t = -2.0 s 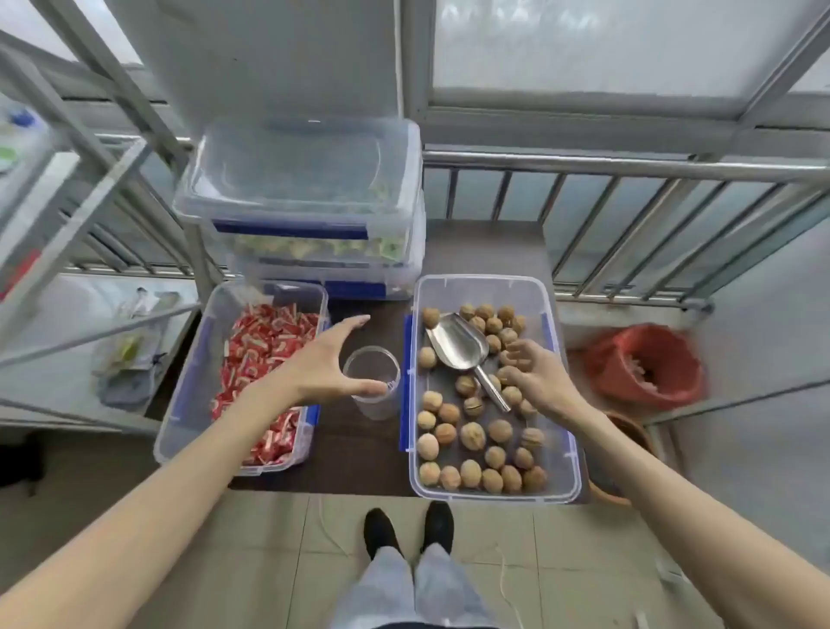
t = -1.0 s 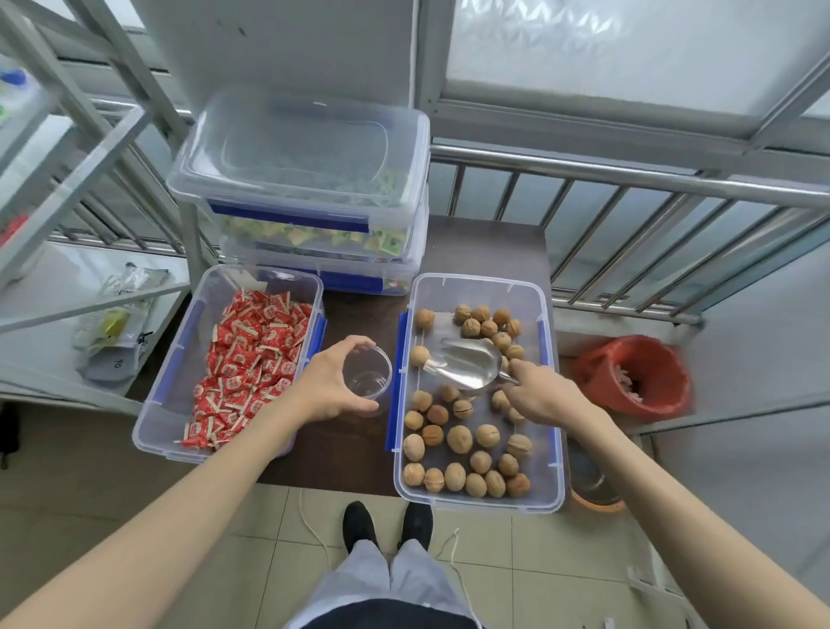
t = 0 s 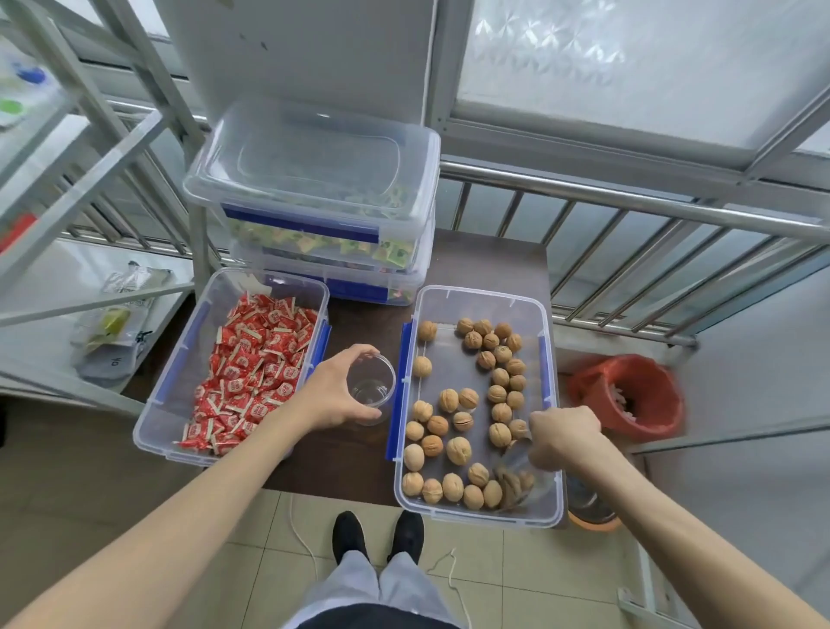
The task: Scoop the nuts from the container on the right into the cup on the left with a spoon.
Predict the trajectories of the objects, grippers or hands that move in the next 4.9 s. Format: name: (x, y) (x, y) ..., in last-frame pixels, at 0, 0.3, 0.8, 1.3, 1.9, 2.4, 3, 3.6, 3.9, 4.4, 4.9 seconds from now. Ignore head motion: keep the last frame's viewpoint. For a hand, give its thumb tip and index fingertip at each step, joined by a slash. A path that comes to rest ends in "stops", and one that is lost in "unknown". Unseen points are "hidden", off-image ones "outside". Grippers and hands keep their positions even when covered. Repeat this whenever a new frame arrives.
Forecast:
clear plastic cup: (370, 383) (371, 384) (369, 379) (368, 380) (368, 379) (385, 364) (371, 368) (371, 369) (371, 368) (379, 370) (381, 373)
metal scoop: (515, 469) (486, 481) (449, 416) (448, 380) (465, 369) (443, 383) (452, 390) (451, 387) (452, 388) (510, 408) (499, 456)
left hand: (381, 413)/(380, 353) (382, 413)/(380, 354) (382, 411)/(378, 354) (386, 415)/(373, 357) (391, 414)/(370, 355) (418, 393)/(411, 336) (414, 406)/(418, 347) (414, 403)/(417, 353) (412, 403)/(415, 352) (417, 400)/(410, 345) (409, 399)/(389, 341)
right hand: (541, 442)/(541, 433) (511, 483)/(531, 493) (458, 439)/(461, 451) (454, 410)/(447, 416) (476, 407)/(470, 410) (483, 416)/(478, 422) (493, 403)/(506, 426) (488, 398)/(517, 412) (489, 393)/(511, 400) (548, 418)/(576, 443) (527, 475)/(525, 483)

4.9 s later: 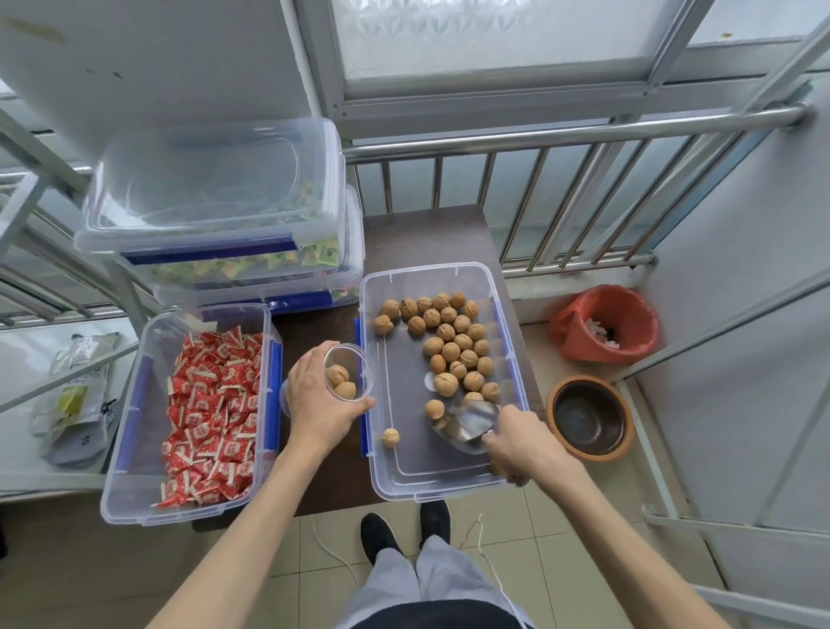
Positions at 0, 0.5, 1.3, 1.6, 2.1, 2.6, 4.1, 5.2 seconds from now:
clear plastic cup: (335, 379) (341, 377) (340, 378) (337, 378) (339, 375) (316, 384) (337, 377) (338, 377)
metal scoop: (469, 425) (436, 378) (408, 331) (411, 328) (415, 354) (381, 364) (420, 409) (418, 330)
right hand: (500, 435)/(501, 443) (445, 409)/(452, 415) (421, 363)/(419, 369) (429, 362)/(427, 366) (457, 375)/(456, 384) (418, 350)/(438, 361) (431, 433)/(431, 458) (420, 364)/(419, 365)

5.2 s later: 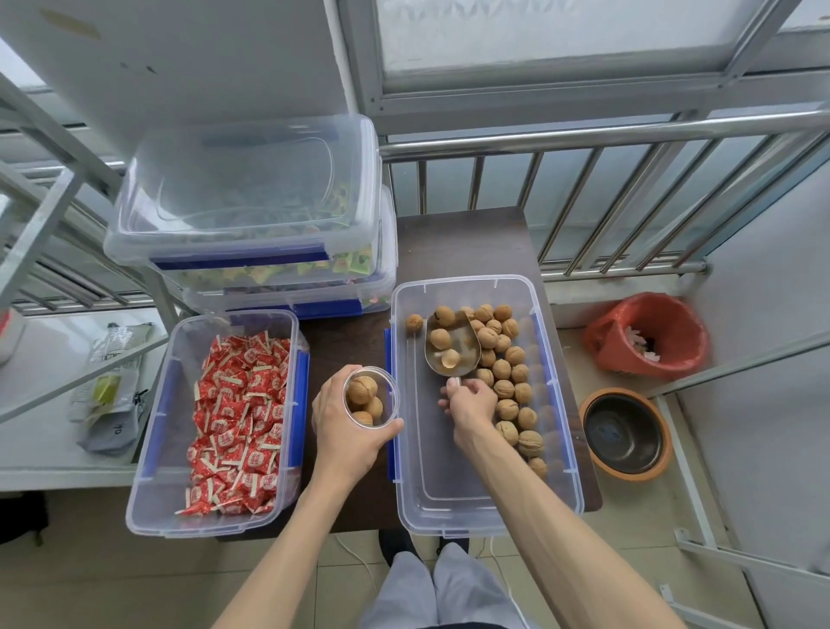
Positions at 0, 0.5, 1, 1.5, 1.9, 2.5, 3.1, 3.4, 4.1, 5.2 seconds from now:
metal scoop: (451, 346) (460, 352) (434, 353) (410, 385) (419, 380) (481, 423) (466, 361) (468, 348) (433, 375) (443, 403)
right hand: (452, 383)/(451, 384) (463, 395)/(462, 395) (470, 386)/(469, 393) (461, 376)/(469, 381) (460, 361)/(470, 367) (492, 448)/(490, 451) (474, 394)/(472, 401) (473, 374)/(475, 379) (473, 407)/(479, 414) (486, 411)/(498, 424)

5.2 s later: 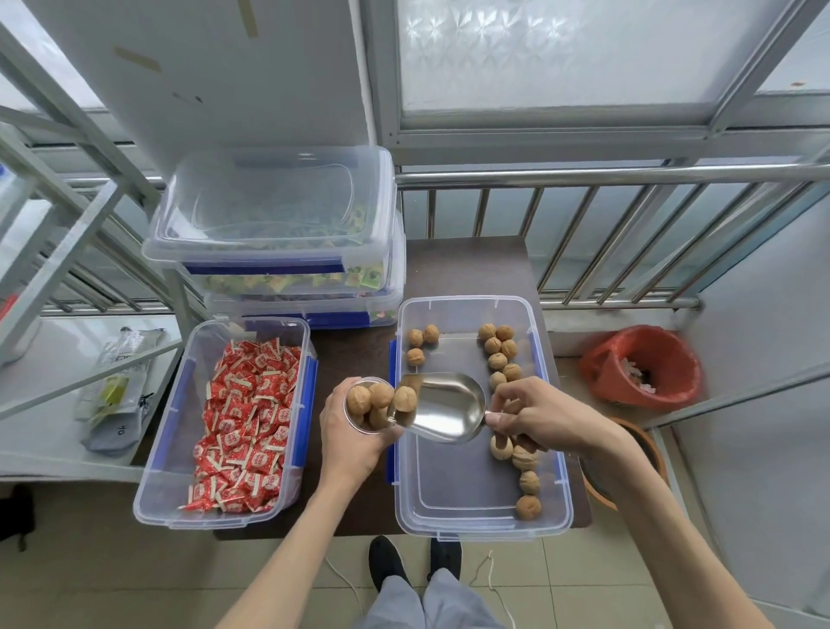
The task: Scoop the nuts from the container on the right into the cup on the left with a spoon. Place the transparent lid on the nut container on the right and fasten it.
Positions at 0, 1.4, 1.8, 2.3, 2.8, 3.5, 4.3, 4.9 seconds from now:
clear plastic cup: (370, 407) (350, 411) stops
metal scoop: (444, 407) (456, 379) stops
transparent box lid: (272, 206) (272, 206) (272, 206) (279, 201) (281, 196) (481, 355) (473, 413) (479, 414)
left hand: (403, 428)/(368, 380) (386, 437)/(332, 384) (321, 367)/(269, 329) (206, 221)/(148, 219) (211, 227)/(162, 214) (469, 494)/(479, 485) (429, 498)/(426, 465) (443, 493)/(404, 430)
right hand: (483, 415)/(494, 428) (450, 408)/(456, 417) (450, 359)/(460, 342) (339, 214)/(379, 201) (357, 215)/(401, 202) (524, 228)/(552, 219) (476, 304)/(509, 277) (520, 352)/(547, 336)

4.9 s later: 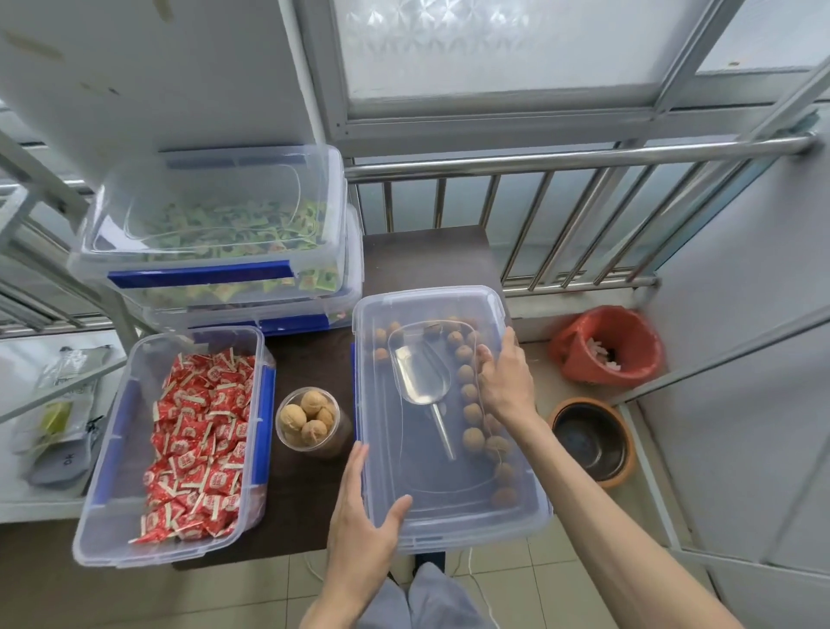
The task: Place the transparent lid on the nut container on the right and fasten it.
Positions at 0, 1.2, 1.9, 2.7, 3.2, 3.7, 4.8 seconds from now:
left hand: (412, 499)/(368, 437) (401, 484)/(361, 445) (388, 441)/(349, 410) (390, 438)/(345, 438) (386, 447)/(354, 427) (396, 436)/(356, 407) (406, 429)/(352, 432)
right hand: (484, 345)/(510, 327) (485, 344)/(498, 361) (504, 367)/(506, 381) (496, 366)/(537, 363) (504, 370)/(505, 382) (502, 385)/(518, 392) (498, 385)/(535, 377)

